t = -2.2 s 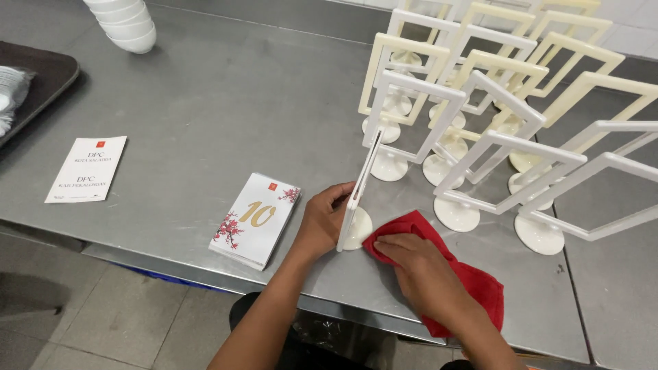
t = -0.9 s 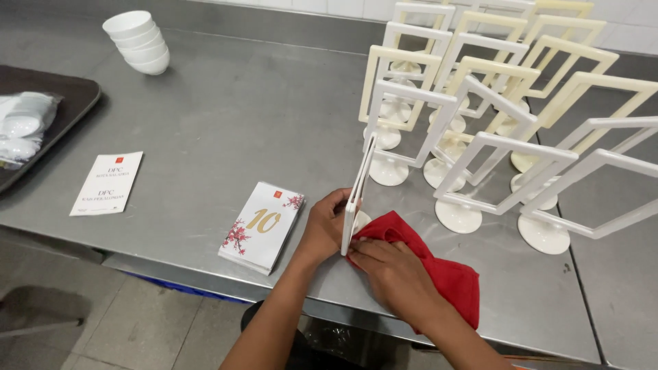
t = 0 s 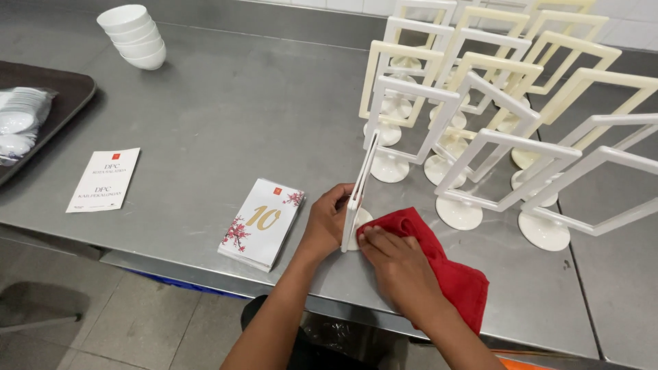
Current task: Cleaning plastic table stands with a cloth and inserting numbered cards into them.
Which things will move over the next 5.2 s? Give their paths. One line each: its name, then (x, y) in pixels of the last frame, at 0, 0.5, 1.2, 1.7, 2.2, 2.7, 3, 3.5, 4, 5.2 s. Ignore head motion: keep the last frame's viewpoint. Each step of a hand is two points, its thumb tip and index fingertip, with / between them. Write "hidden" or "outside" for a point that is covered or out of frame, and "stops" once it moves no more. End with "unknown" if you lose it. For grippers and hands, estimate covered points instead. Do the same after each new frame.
red cloth: (440, 267) (433, 246) (419, 273) (409, 287) (425, 300) (402, 235) (380, 242) (365, 256) (442, 286) (482, 272)
left hand: (356, 203)/(364, 196) (361, 198)/(366, 202) (324, 223)/(331, 185) (333, 229)/(352, 196) (339, 229)/(344, 201) (337, 229)/(357, 208) (336, 229)/(357, 207) (337, 231)/(357, 213) (333, 227)/(347, 212) (248, 212)/(228, 211)
right hand: (377, 258)/(358, 238) (375, 235)/(355, 222) (397, 220)/(388, 191) (353, 277)/(342, 234) (413, 265)/(402, 233) (421, 208)/(427, 169) (385, 228)/(391, 193) (376, 240)/(382, 201) (464, 256)/(436, 210) (423, 300)/(430, 250)

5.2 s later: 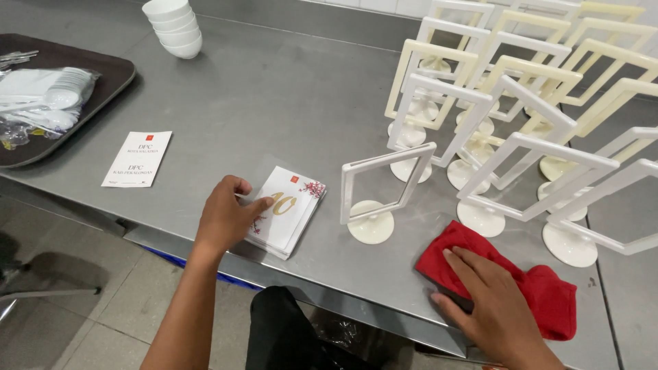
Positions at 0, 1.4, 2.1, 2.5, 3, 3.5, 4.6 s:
red cloth: (499, 277) (461, 269) (461, 269) (461, 269) (461, 269) (475, 268) (534, 298)
number 10 card: (283, 208) (283, 208) (283, 208) (283, 208) (283, 208) (288, 207) (424, 267)
clear plastic sheet: (280, 206) (405, 126) (388, 153) (381, 163) (370, 179) (379, 186) (379, 186)
left hand: (268, 199)/(249, 196) (347, 173)/(360, 169) (357, 178)/(361, 166) (366, 178)/(365, 172) (351, 207)/(353, 209) (275, 199)/(254, 184) (423, 290)/(430, 239)
right hand: (435, 301)/(446, 252) (443, 129)/(445, 123) (428, 144)/(427, 137) (427, 146)/(440, 97) (411, 166)/(397, 149) (461, 293)/(470, 248) (553, 286)/(559, 252)

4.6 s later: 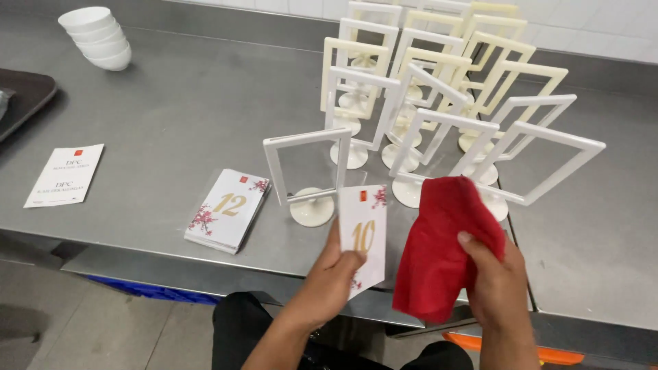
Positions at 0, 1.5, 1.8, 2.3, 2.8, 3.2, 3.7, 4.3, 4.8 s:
red cloth: (447, 247) (374, 259) (379, 224) (411, 192) (434, 246) (356, 253) (357, 252) (372, 236) (432, 215)
number 10 card: (362, 239) (365, 215) (356, 255) (408, 249) (379, 230) (377, 221) (373, 219) (398, 226) (283, 245)
left hand: (356, 254)/(360, 210) (338, 220)/(377, 207) (346, 228)/(387, 218) (398, 242)/(392, 218) (361, 228)/(384, 214) (339, 200)/(401, 207) (345, 213)/(387, 211) (368, 228)/(394, 225) (293, 234)/(305, 233)
right hand: (460, 233)/(466, 207) (349, 272)/(358, 229) (363, 238)/(366, 199) (427, 226)/(431, 210) (440, 245)/(452, 217) (347, 273)/(354, 231) (350, 268)/(357, 228) (360, 250)/(364, 212) (433, 238)/(424, 196)

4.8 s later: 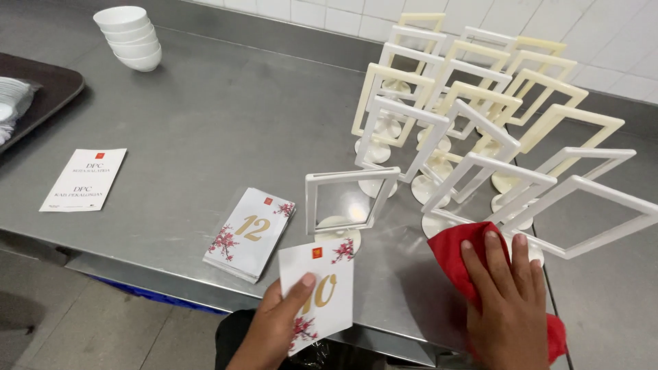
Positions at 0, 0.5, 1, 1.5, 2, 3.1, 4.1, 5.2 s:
white plastic table stand: (347, 208) (347, 208) (347, 208) (348, 210) (347, 209) (352, 194) (350, 193) (359, 195)
red cloth: (483, 275) (452, 299) (425, 300) (425, 300) (425, 300) (425, 300) (425, 300) (466, 306)
number 10 card: (318, 292) (328, 282) (495, 178) (423, 126) (411, 127) (379, 142) (350, 190) (357, 192)
left hand: (325, 276)/(334, 271) (316, 275)/(333, 272) (332, 219)/(288, 161) (338, 192)/(311, 143) (339, 190)/(321, 144) (351, 173)/(349, 163) (332, 213)/(328, 192) (218, 246)/(218, 268)
right hand: (470, 289)/(466, 246) (418, 313)/(431, 260) (456, 204)/(452, 192) (406, 151)/(408, 139) (398, 148)/(401, 137) (381, 159)/(381, 141) (383, 177)/(374, 146) (442, 325)/(433, 295)

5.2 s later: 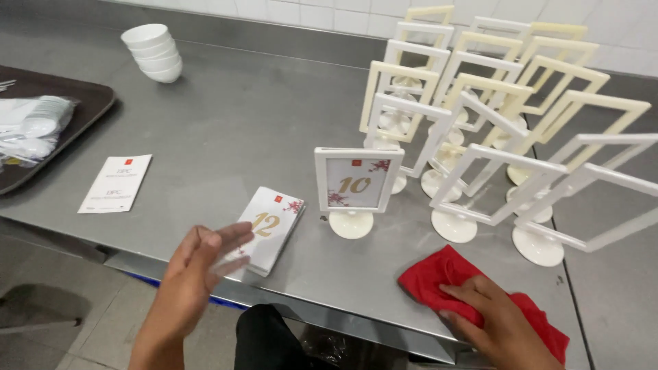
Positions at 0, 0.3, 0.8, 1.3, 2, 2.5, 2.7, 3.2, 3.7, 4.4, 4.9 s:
red cloth: (468, 296) (507, 283) (434, 305) (427, 295) (445, 276) (440, 275) (452, 280) (517, 297) (434, 293) (442, 279) (446, 279)
clear plastic sheet: (234, 247) (368, 279) hidden hidden hidden hidden hidden (431, 283) hidden hidden hidden
left hand: (219, 236)/(220, 257) (364, 292)/(357, 238) (388, 256)/(424, 239) (381, 251)/(423, 239) (398, 260)/(442, 255) (400, 256)/(445, 250) (404, 255)/(434, 241) (426, 266)/(417, 267) (385, 232)/(432, 225) (390, 245)/(430, 235) (410, 258)/(447, 253)
right hand: (445, 316)/(437, 286) (523, 278)/(514, 264) (401, 322)/(405, 280) (395, 298)/(399, 261) (404, 265)/(407, 230) (402, 268)/(406, 234) (424, 259)/(429, 229) (560, 287)/(542, 278) (401, 304)/(406, 262) (410, 272)/(410, 237) (411, 274)/(409, 240)

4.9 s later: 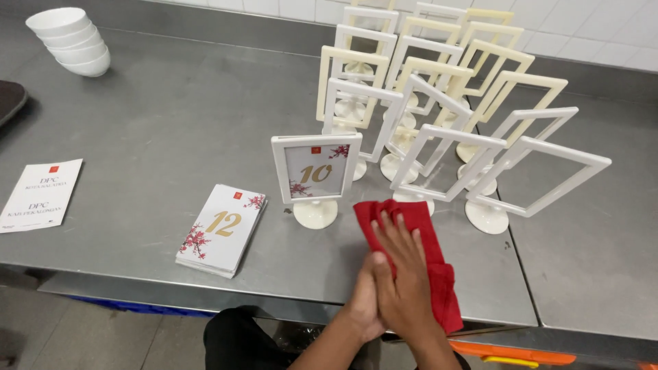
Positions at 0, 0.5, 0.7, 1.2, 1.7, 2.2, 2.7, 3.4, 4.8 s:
red cloth: (413, 257) (413, 259) (423, 271) (431, 266) (433, 252) (408, 259) (384, 258) stops
clear plastic sheet: hidden hidden hidden hidden hidden (365, 243) (365, 204) (329, 115) (312, 140)
left hand: (377, 243)/(411, 234) (358, 234)/(397, 224) (352, 227)/(389, 215) (358, 234)/(395, 223) (383, 246)/(404, 231) (323, 239)/(342, 210) (296, 200)/(294, 169) (296, 151)/(302, 141) (298, 164)/(306, 155)
right hand: (380, 257)/(375, 225) (378, 258)/(374, 225) (380, 268)/(381, 233) (389, 257)/(390, 226) (406, 237)/(407, 210) (398, 259)/(395, 246) (390, 218)/(385, 213) (355, 114)/(357, 109) (346, 126)/(352, 60)

